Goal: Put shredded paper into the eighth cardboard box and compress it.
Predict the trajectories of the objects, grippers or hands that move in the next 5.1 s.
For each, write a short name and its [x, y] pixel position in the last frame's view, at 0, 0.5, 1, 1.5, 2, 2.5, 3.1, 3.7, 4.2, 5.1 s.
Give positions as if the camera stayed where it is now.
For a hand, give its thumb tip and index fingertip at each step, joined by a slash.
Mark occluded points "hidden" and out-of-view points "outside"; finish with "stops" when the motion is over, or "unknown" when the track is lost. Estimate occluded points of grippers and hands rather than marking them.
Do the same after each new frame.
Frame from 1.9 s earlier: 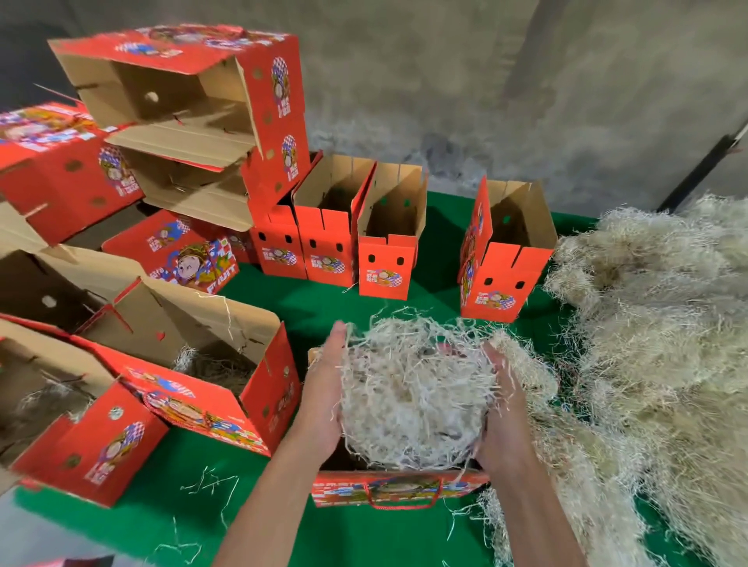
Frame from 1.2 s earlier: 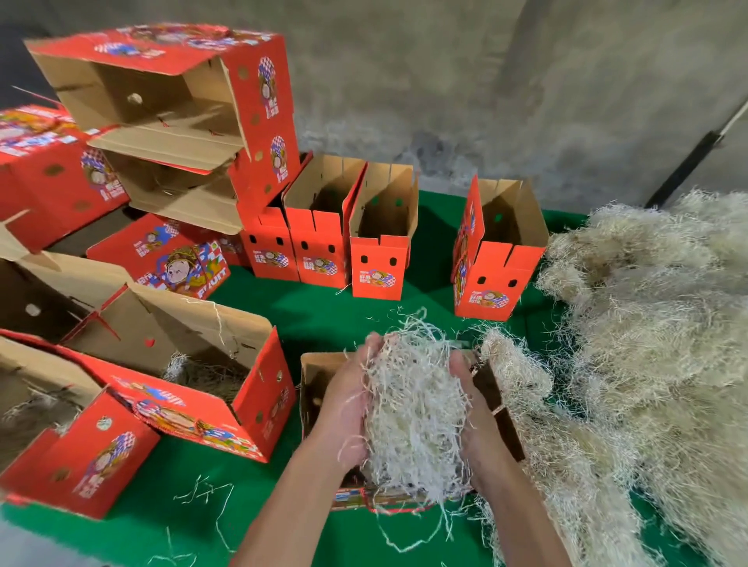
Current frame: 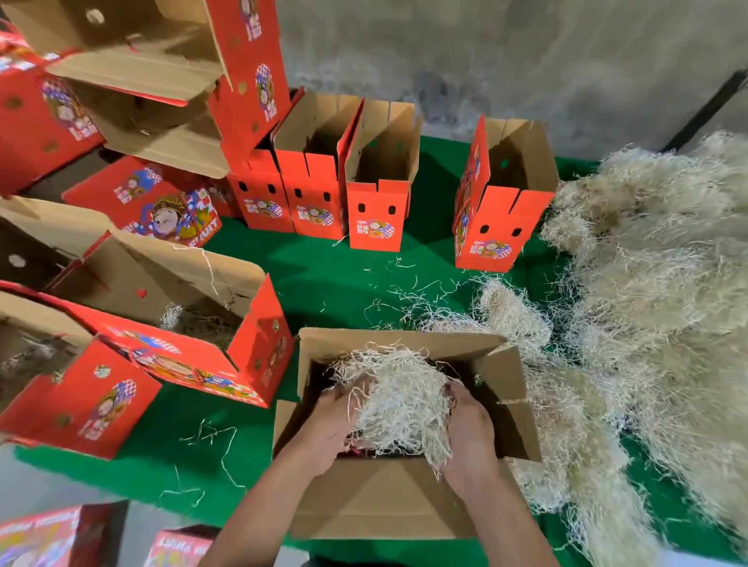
clump of shredded paper: [397, 401] [388, 376] [392, 368] [387, 373] [394, 373] [389, 387] [391, 381] [394, 372] [393, 375] [397, 365]
left hand: [364, 396]/[357, 386] [368, 381]/[369, 361] [382, 348]/[377, 348] [361, 330]/[355, 359] [392, 350]/[378, 358] [315, 351]/[273, 375] [333, 326]/[337, 361] [309, 321]/[304, 357] [313, 327]/[309, 359] [361, 324]/[372, 318]
right hand: [449, 385]/[436, 387] [398, 368]/[409, 372] [416, 354]/[396, 368] [406, 349]/[400, 360] [404, 328]/[419, 344] [439, 340]/[433, 364] [454, 342]/[451, 354] [488, 336]/[480, 351] [488, 328]/[480, 352] [450, 306]/[445, 302]

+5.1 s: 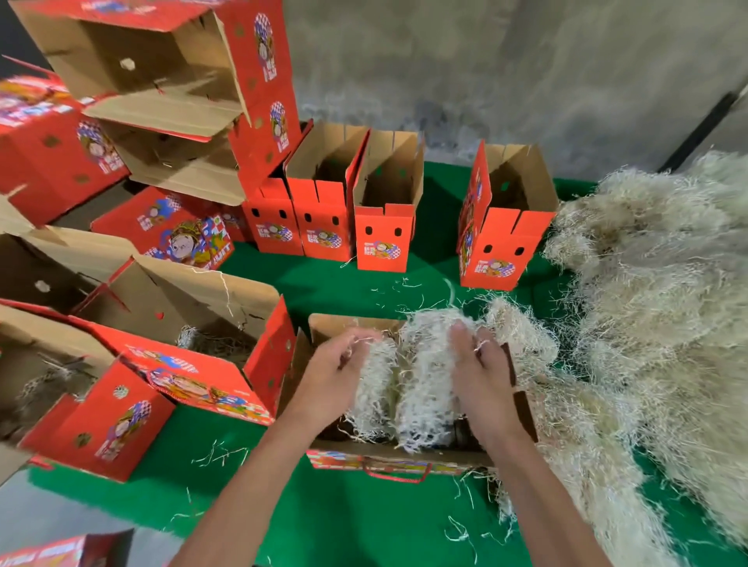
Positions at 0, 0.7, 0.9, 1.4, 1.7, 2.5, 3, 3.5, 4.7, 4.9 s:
clump of shredded paper: [409, 380] [398, 368] [394, 372] [395, 369] [400, 376] [401, 379] [421, 377] [398, 373] [405, 393] [402, 397]
left hand: [373, 340]/[384, 335] [385, 324]/[396, 327] [355, 316]/[374, 346] [353, 311]/[360, 361] [348, 318]/[350, 356] [311, 309]/[306, 352] [407, 360]/[372, 332] [369, 356]/[345, 327] [367, 384]/[347, 346] [366, 390]/[357, 353]
right hand: [459, 322]/[453, 318] [406, 316]/[407, 363] [421, 316]/[420, 369] [442, 315]/[438, 359] [450, 319]/[449, 363] [483, 351]/[486, 368] [460, 309]/[472, 316] [481, 319]/[482, 364] [457, 363]/[471, 376] [446, 370]/[465, 384]

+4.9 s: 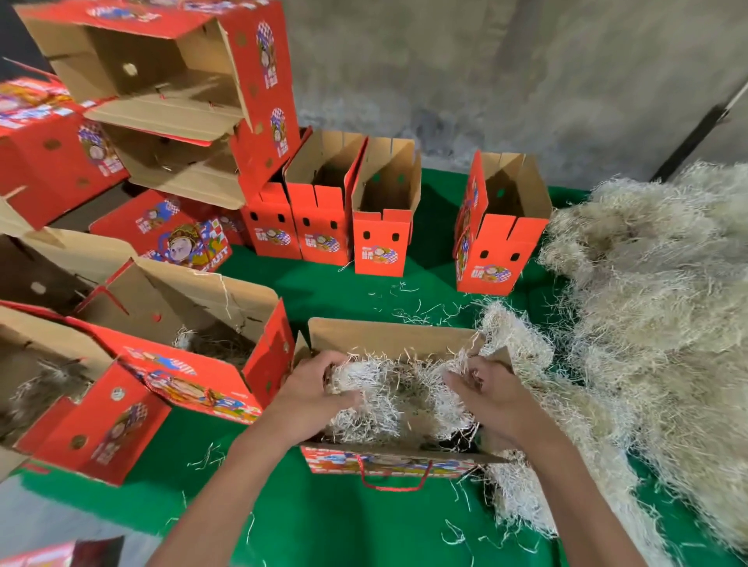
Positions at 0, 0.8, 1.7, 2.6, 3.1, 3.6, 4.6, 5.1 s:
clump of shredded paper: [400, 400] [386, 426] [388, 432] hidden hidden [385, 431] [385, 438] [377, 433]
left hand: [365, 393]/[355, 356] [351, 401]/[353, 398] [364, 411]/[369, 410] unknown
right hand: [444, 373]/[462, 387] [417, 408]/[407, 412] [412, 412]/[412, 417] unknown

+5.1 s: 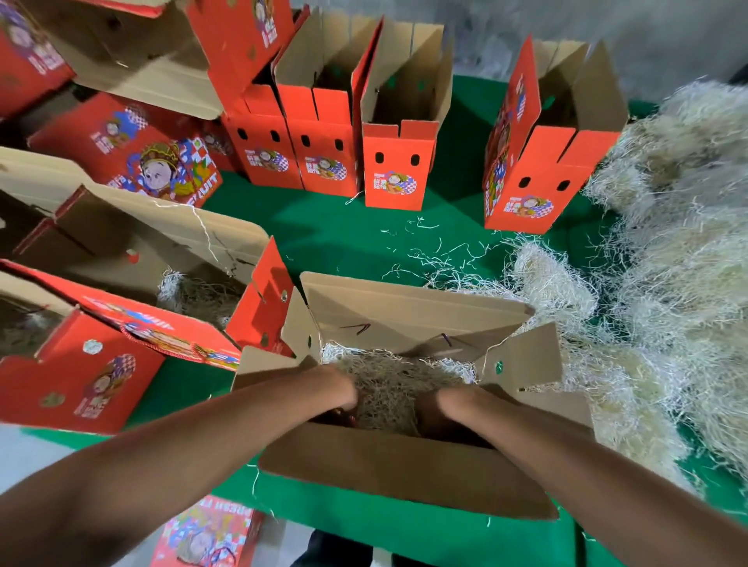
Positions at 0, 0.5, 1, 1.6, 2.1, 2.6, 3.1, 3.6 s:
red cardboard fruit box: [409, 392] [409, 392] [409, 392] [413, 394] [426, 478] [303, 517] [210, 500] [202, 507]
clump of shredded paper: [389, 388] [397, 388] [399, 392] [410, 403] [411, 452] [314, 484] [261, 485] [195, 487]
left hand: [340, 398]/[331, 397] [378, 410]/[373, 405] [346, 368]/[347, 363] [375, 405]/[362, 401] [398, 505]/[374, 452] [286, 529]/[256, 522] [252, 402]/[241, 415] [397, 442]/[407, 389]
right hand: [424, 420]/[433, 415] [405, 418]/[412, 413] [451, 383]/[443, 381] [454, 389]/[442, 377] [472, 478]/[475, 466] [385, 514]/[389, 476] [301, 406]/[301, 404] [415, 420]/[416, 388]

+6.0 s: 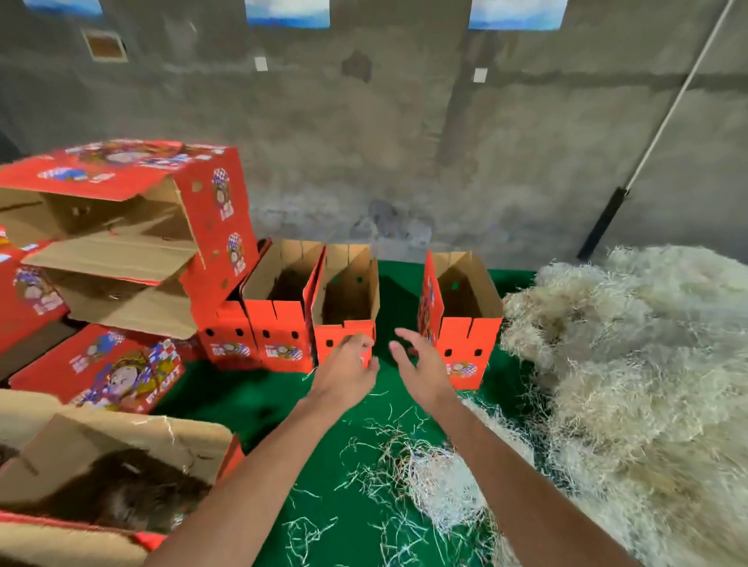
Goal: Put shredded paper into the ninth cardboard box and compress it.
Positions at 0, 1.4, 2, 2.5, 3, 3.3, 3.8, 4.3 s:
red cardboard fruit box: [459, 318] [445, 322] [401, 528] [357, 547] [364, 531] stops
clump of shredded paper: [462, 468] [462, 468] [462, 468] [462, 468] [462, 468] [462, 468] [478, 445] [429, 388]
left hand: [374, 357]/[373, 346] [403, 308]/[404, 303] [317, 459]/[316, 452] [327, 469]/[328, 456] [428, 390]/[430, 398] [440, 406]/[444, 415] [423, 408]/[426, 416] [434, 370]/[411, 373]
right hand: [392, 346]/[397, 330] [473, 281]/[476, 284] [461, 438]/[466, 418] [453, 483]/[447, 489] [472, 483]/[472, 456] [441, 506]/[438, 469] [464, 456]/[478, 423] [432, 409]/[461, 358]

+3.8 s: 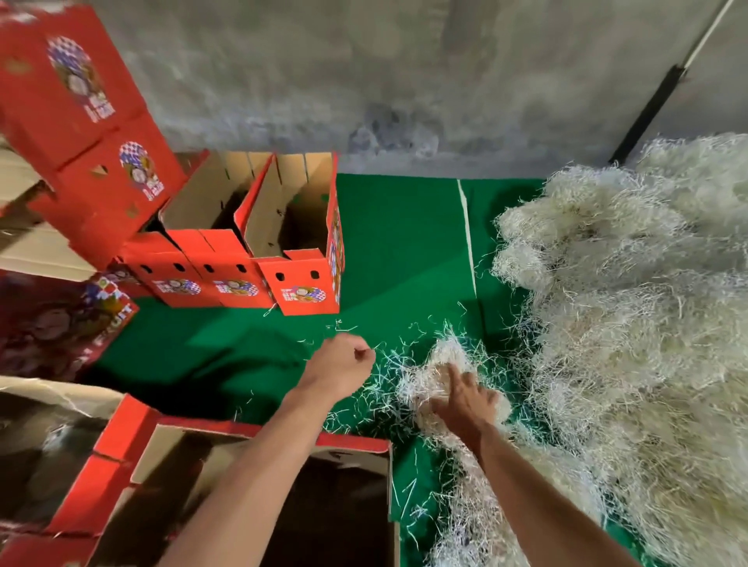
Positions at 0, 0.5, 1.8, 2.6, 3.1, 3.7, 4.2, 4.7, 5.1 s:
clump of shredded paper: [450, 386] [373, 336] hidden [319, 235] [259, 283] [263, 368] [207, 361] [211, 380] [207, 387]
left hand: [371, 355]/[375, 364] [379, 314]/[360, 314] unknown
right hand: [430, 399]/[451, 363] [367, 364]/[413, 298] unknown

